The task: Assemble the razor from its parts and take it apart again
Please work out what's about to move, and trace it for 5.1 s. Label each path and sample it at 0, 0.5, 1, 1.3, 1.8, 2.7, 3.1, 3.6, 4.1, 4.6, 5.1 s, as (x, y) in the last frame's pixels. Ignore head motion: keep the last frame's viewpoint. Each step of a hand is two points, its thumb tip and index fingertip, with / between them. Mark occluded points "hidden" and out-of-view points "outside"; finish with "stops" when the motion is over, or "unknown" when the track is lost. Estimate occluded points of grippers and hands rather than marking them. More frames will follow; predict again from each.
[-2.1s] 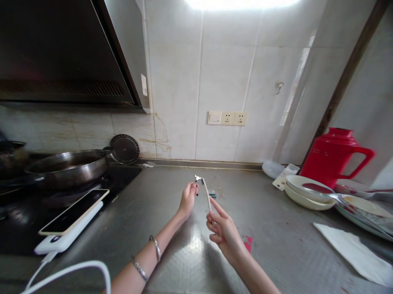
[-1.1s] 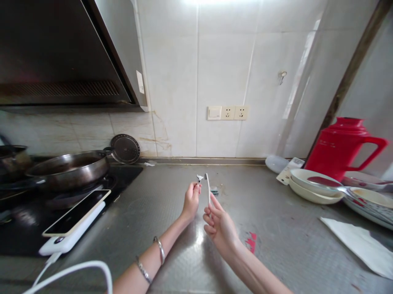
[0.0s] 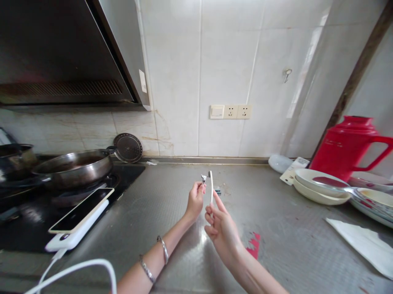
black and silver razor handle: (203, 184) (201, 184) (203, 185) (204, 185) (206, 186) (205, 195) (206, 194) (208, 192) (213, 203) (209, 197) (207, 186)
white toothbrush: (212, 192) (208, 199) (218, 196) (215, 200) (222, 195) (228, 178) (234, 182) (228, 187) (224, 185) (227, 186) (232, 180)
left hand: (202, 185)/(205, 189) (202, 184)/(204, 188) (204, 186)/(206, 190) (204, 186)/(206, 191) (206, 187)/(209, 192) (210, 187)/(212, 191) (211, 189)/(216, 190) (212, 191)/(215, 197) (215, 193)/(215, 204) (211, 189)/(214, 197) (210, 188)/(212, 192)
right hand: (208, 210)/(212, 195) (208, 212)/(212, 196) (217, 210)/(217, 196) (217, 213)/(216, 198) (221, 213)/(222, 199) (234, 177)/(234, 192) (237, 180)/(240, 192) (232, 182)/(235, 194) (229, 181)/(233, 193) (232, 182)/(237, 194) (238, 178)/(242, 189)

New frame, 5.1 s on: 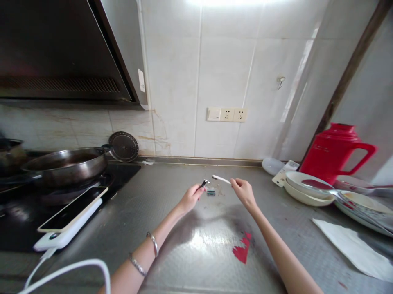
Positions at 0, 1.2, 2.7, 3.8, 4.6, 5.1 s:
black and silver razor handle: (202, 186) (200, 188) (198, 185) (201, 197) (199, 192) (198, 191)
white toothbrush: (226, 180) (215, 184) (223, 183) (218, 184) (219, 181) (227, 173)
right hand: (232, 179)/(236, 190) (223, 180)/(228, 190) (227, 182)/(229, 189) (222, 184)/(225, 188) (223, 183)/(226, 186) (231, 178)/(231, 183)

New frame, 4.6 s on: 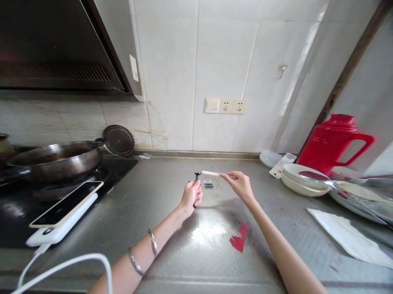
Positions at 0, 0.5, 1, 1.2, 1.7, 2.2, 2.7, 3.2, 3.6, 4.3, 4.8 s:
black and silver razor handle: (196, 185) (195, 184) (195, 183) (197, 182) (197, 181) (196, 181) (193, 179) (188, 179) (190, 179) stops
white toothbrush: (216, 174) (225, 165) (215, 171) (205, 180) (201, 187) (202, 192) (206, 188) (219, 178) (205, 189) (203, 192) (203, 196)
left hand: (203, 180)/(201, 186) (200, 178)/(198, 184) (200, 178)/(199, 185) (202, 180)/(200, 187) (203, 180)/(200, 188) (201, 179)/(198, 187) (199, 177)/(197, 184) (193, 174)/(192, 180) (194, 175)/(193, 181) stops
right hand: (221, 175)/(223, 178) (229, 171)/(228, 175) (215, 179)/(212, 183) (207, 195)/(204, 197) (205, 201)/(204, 208) (205, 204)/(202, 208) (209, 202)/(206, 204) (219, 180)/(217, 181) (210, 193)/(212, 199) (205, 195)/(208, 200) (203, 195)/(205, 198)

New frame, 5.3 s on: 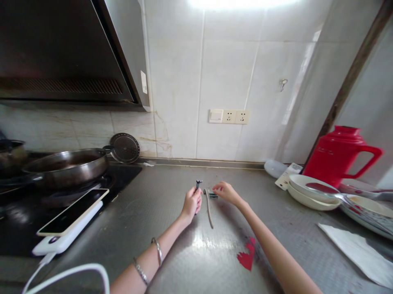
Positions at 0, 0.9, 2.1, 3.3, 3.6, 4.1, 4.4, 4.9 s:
black and silver razor handle: (197, 192) (198, 193) (204, 199) stops
black and teal razor cartridge: (213, 194) (213, 194) (212, 185) (208, 183) stops
left hand: (202, 188)/(201, 194) (203, 189)/(202, 195) (208, 195)/(208, 193) (213, 199)/(211, 196) stops
right hand: (215, 190)/(214, 191) (214, 193)/(212, 195) (213, 183)/(212, 188) (210, 181)/(208, 184) (210, 181)/(208, 184) (210, 182)/(208, 185) (210, 183)/(207, 185) (212, 184)/(207, 184)

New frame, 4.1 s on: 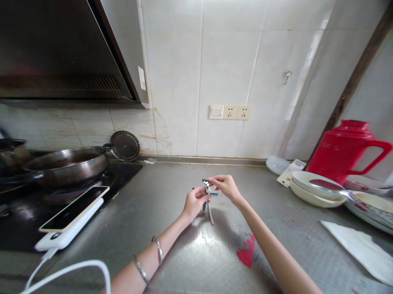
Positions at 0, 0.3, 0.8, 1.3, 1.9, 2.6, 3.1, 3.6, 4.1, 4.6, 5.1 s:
black and silver razor handle: (206, 196) (206, 196) (206, 196) (206, 196) (201, 191) (197, 184) (205, 189) (204, 195) (201, 196) (201, 200) (201, 200)
black and teal razor cartridge: (206, 180) (206, 180) (206, 180) (206, 181) (203, 174) (192, 168) (202, 178) (201, 185) stops
left hand: (212, 196)/(209, 193) (212, 197)/(209, 194) (212, 196)/(209, 193) (212, 196)/(209, 194) (205, 186)/(205, 184) (195, 178)/(200, 177) (194, 190)/(197, 188) (194, 191)/(195, 192) (188, 186)/(189, 190) (190, 184)/(192, 188) (201, 188)/(200, 192)
right hand: (209, 179)/(207, 182) (210, 180)/(207, 182) (212, 182)/(207, 181) (212, 182)/(207, 182) (215, 175)/(211, 174) (199, 189)/(202, 197) (207, 191)/(212, 199) (206, 198)/(207, 202) (202, 199)/(205, 202) (204, 196)/(206, 200) (206, 192)/(202, 188)

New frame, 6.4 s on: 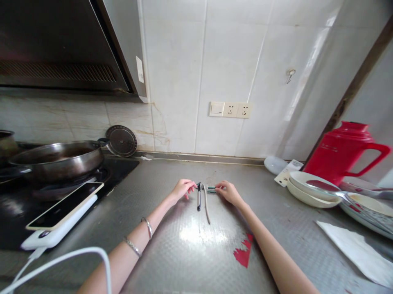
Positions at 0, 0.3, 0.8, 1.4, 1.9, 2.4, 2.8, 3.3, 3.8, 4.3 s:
black and silver razor handle: (199, 198) (199, 198) (199, 198) (199, 198) (199, 197) (198, 186) (205, 183) (232, 181) (260, 193) (260, 192)
white toothbrush: (206, 204) (206, 204) (206, 204) (206, 204) (206, 204) (206, 204) (206, 204) (206, 204) (214, 205) (212, 198)
black and teal razor cartridge: (198, 185) (198, 185) (198, 185) (198, 185) (197, 185) (195, 175) (202, 172) (224, 168) (253, 185) (255, 187)
left hand: (195, 184)/(197, 188) (195, 184)/(197, 189) (196, 185)/(198, 190) (199, 194)/(195, 201) (200, 202)/(196, 205) (201, 191)/(198, 196) (206, 193)/(202, 195) (209, 196)/(205, 203) (208, 206)/(204, 210) (205, 199)/(202, 203)
right hand: (217, 189)/(215, 189) (216, 189)/(215, 189) (216, 189)/(214, 189) (223, 180)/(222, 182) (220, 184)/(217, 184) (207, 182)/(207, 179) (202, 184)/(205, 179) (231, 180)/(228, 176) (261, 195)/(258, 195) (261, 193)/(258, 192)

